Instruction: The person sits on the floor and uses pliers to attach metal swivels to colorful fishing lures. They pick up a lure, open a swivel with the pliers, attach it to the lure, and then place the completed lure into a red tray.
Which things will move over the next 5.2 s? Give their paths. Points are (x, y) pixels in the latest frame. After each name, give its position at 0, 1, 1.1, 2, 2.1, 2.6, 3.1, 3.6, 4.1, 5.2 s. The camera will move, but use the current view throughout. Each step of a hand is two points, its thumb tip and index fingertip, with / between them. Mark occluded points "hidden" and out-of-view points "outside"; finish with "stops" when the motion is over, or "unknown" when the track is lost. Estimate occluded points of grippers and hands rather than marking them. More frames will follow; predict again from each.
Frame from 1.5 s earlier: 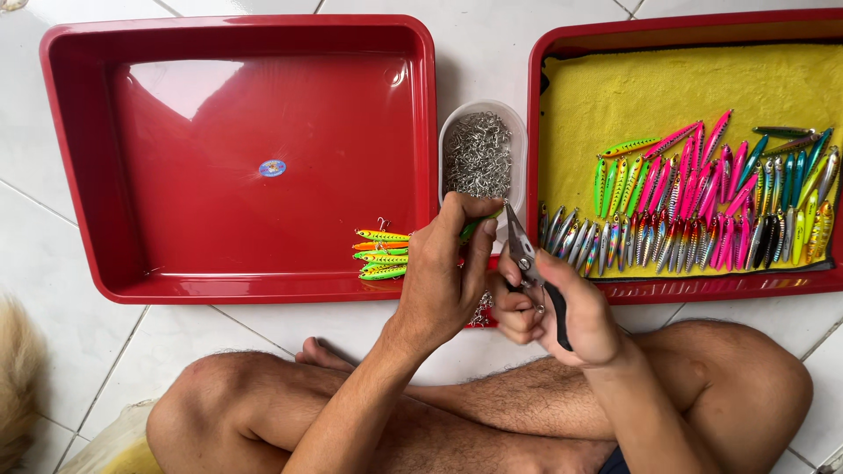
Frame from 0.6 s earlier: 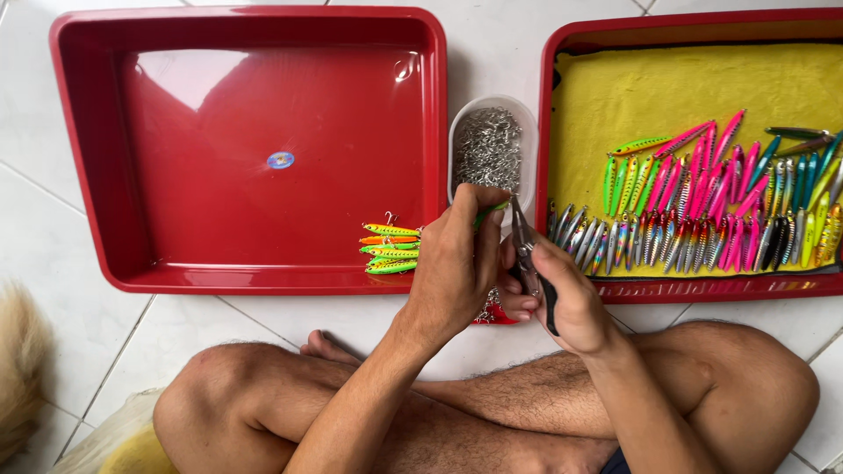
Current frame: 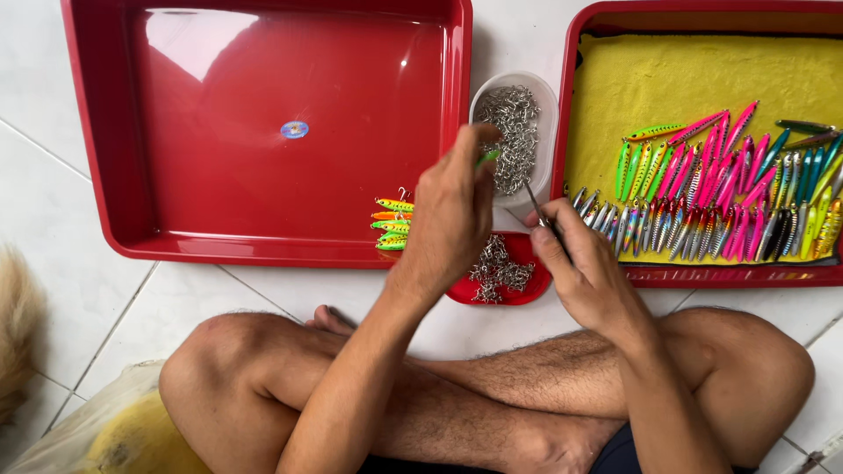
black-handled metal pliers: (545, 222) (513, 334) (509, 327) (524, 310) (530, 308) (575, 287) (574, 211) (641, 226) (635, 267) (602, 246)
green, yellow and orange spotted lure: (489, 158) (469, 140) (471, 143) (496, 181) (507, 200) (513, 212) (483, 176) (530, 200) (518, 203) (497, 189)
small metal swivel: hidden hidden hidden (493, 284) (501, 282) (530, 249) (548, 242) (573, 233) (568, 239) (562, 221)
left hand: (487, 161)/(502, 135) (467, 153)/(472, 102) (466, 155)/(473, 108) (492, 199)/(503, 147) (502, 219)/(517, 170) (521, 239)/(549, 182) (517, 193)/(509, 118) (567, 228)/(549, 152) (568, 233)/(561, 168) (553, 227)/(526, 156)
right hand: (540, 224)/(525, 221) (498, 340)/(505, 329) (494, 331)/(506, 325) (508, 312)/(516, 296) (516, 309)/(523, 294) (557, 288)/(556, 263) (538, 226)/(541, 191) (569, 244)/(603, 226) (573, 241)/(606, 242) (566, 224)/(584, 217)

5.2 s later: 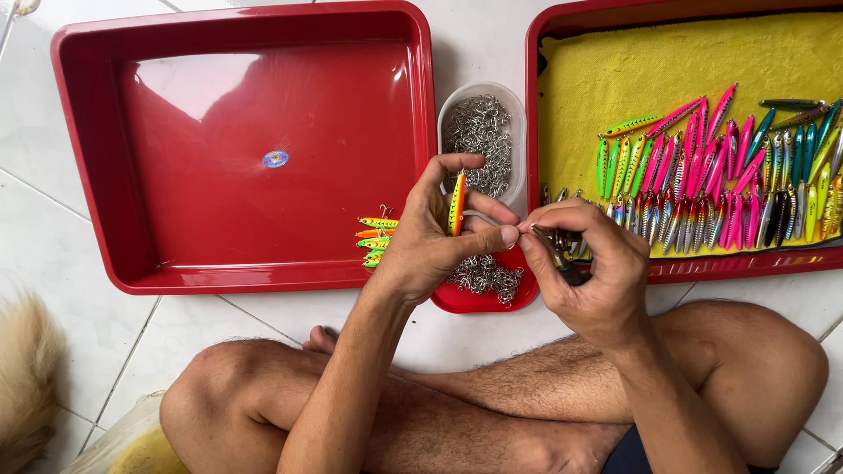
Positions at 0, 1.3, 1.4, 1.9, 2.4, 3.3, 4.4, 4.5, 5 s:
black-handled metal pliers: (560, 253) (502, 247) (503, 248) (506, 248) (520, 241) (519, 243) (510, 259) stops
green, yellow and orange spotted lure: (457, 204) (431, 193) (432, 194) (437, 196) (439, 195) (439, 193) (453, 196) stops
small metal swivel: (522, 230) (486, 199) (488, 200) (490, 201) (497, 197) (495, 195) (504, 205) stops
left hand: (513, 238)/(485, 169) (481, 203)/(453, 140) (485, 206)/(453, 139) (487, 208)/(459, 139) (491, 205)/(461, 144) (488, 201)/(462, 150) (492, 208)/(484, 163) stops
right hand: (523, 233)/(539, 226) (501, 266)/(480, 255) (504, 268)/(486, 259) (509, 265)/(487, 264) (508, 249)/(519, 240) (507, 250)/(510, 249) (516, 262)/(487, 267) stops

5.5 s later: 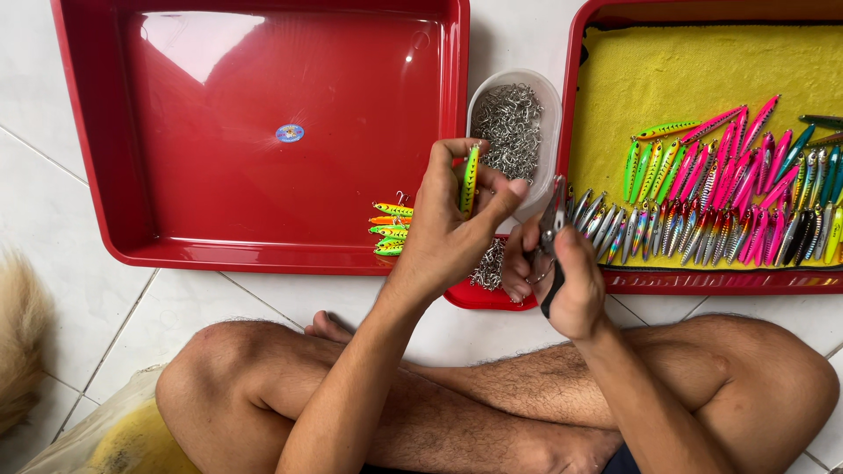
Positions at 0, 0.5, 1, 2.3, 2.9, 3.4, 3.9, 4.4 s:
black-handled metal pliers: (552, 232) (554, 225) (553, 223) (536, 244) (534, 243) (531, 239) (531, 227) (546, 251)
green, yellow and orange spotted lure: (470, 179) (498, 164) (526, 173) (516, 177) (513, 176) (505, 178) (508, 183) (514, 182)
small metal swivel: (556, 178) (556, 167) (551, 166) (528, 184) (528, 183) (516, 186) (515, 192) (522, 192)
left hand: (519, 184)/(486, 156) (511, 177)/(524, 163) (516, 177)/(539, 165) (521, 202)/(518, 180) (519, 201)/(518, 181) (514, 203)/(514, 188) stops
right hand: (558, 234)/(531, 251) (567, 214)/(532, 233) (566, 215)/(529, 236) (539, 231)/(506, 254) (539, 229)/(507, 252) (538, 233)/(511, 259) (540, 232)/(525, 252) (563, 231)/(524, 273)

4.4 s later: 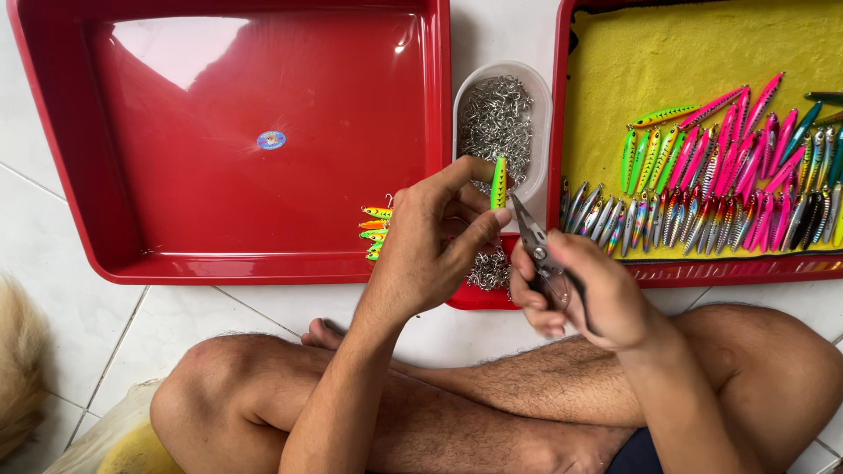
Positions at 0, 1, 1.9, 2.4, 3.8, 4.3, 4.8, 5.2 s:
black-handled metal pliers: (537, 252) (542, 243) (544, 251) (536, 217) (704, 172) (680, 163) (634, 149) (622, 155)
green, yellow and orange spotted lure: (499, 183) (507, 184) (505, 177) (437, 171) (402, 234) (407, 236) (405, 236) (397, 241)
yellow and green spotted lure: (649, 158) (649, 158) (649, 158) (649, 158) (649, 158) (649, 158) (563, 195) (506, 219)
left hand: (503, 211)/(504, 186) (516, 214)/(519, 175) (510, 210)/(504, 170) (444, 207)/(434, 168) (369, 234)/(392, 225) (378, 240)/(394, 228) (380, 228)/(395, 219) (431, 263)/(419, 219)
right hand: (554, 230)/(516, 275) (553, 249)/(534, 279) (552, 240)/(534, 272) (535, 230)/(518, 237) (675, 176)/(672, 177) (643, 174)/(664, 157) (617, 182)/(645, 154) (616, 181)/(633, 159)

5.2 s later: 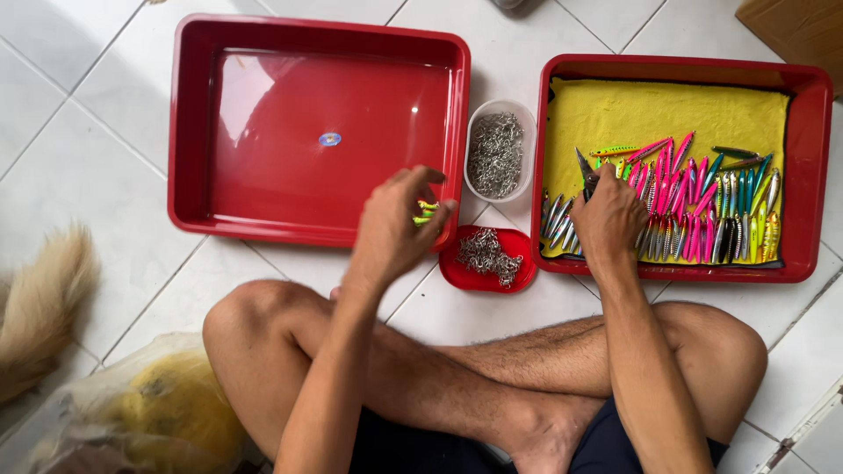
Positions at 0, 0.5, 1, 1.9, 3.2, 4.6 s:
black-handled metal pliers: (587, 176) (534, 278) (520, 318) (510, 312) (528, 287) (552, 293)
yellow and green spotted lure: (502, 219) (453, 240) (418, 222) (446, 225) (436, 232) (470, 259)
left hand: (451, 210)/(444, 181) (463, 250)/(477, 239) (417, 233)/(429, 231) (458, 245)/(463, 249) (480, 260)/(455, 222) (511, 301)/(512, 253)
right hand: (584, 196)/(596, 180) (509, 290)/(508, 276) (512, 339)/(515, 301) (500, 325)/(506, 295) (517, 306)/(506, 276) (511, 294)/(528, 283)

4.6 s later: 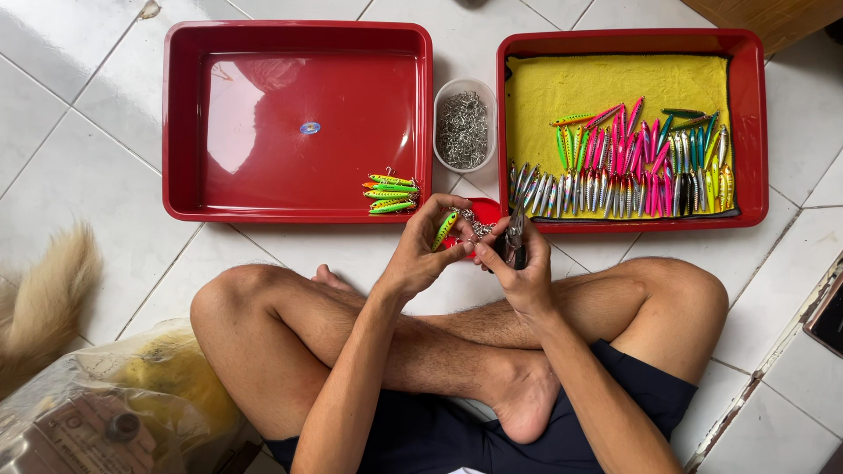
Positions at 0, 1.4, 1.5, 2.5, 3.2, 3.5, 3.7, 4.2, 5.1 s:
black-handled metal pliers: (515, 240) (478, 257) (475, 259) (468, 266) stops
yellow and green spotted lure: (445, 228) (422, 216) stops
small metal swivel: (479, 240) (459, 229) stops
left hand: (476, 249)/(474, 204) (455, 228)/(436, 189) stops
right hand: (477, 244)/(493, 234) (488, 264)/(464, 265) (480, 262)/(458, 264) (480, 253)/(452, 267) (472, 260)/(447, 267) stops

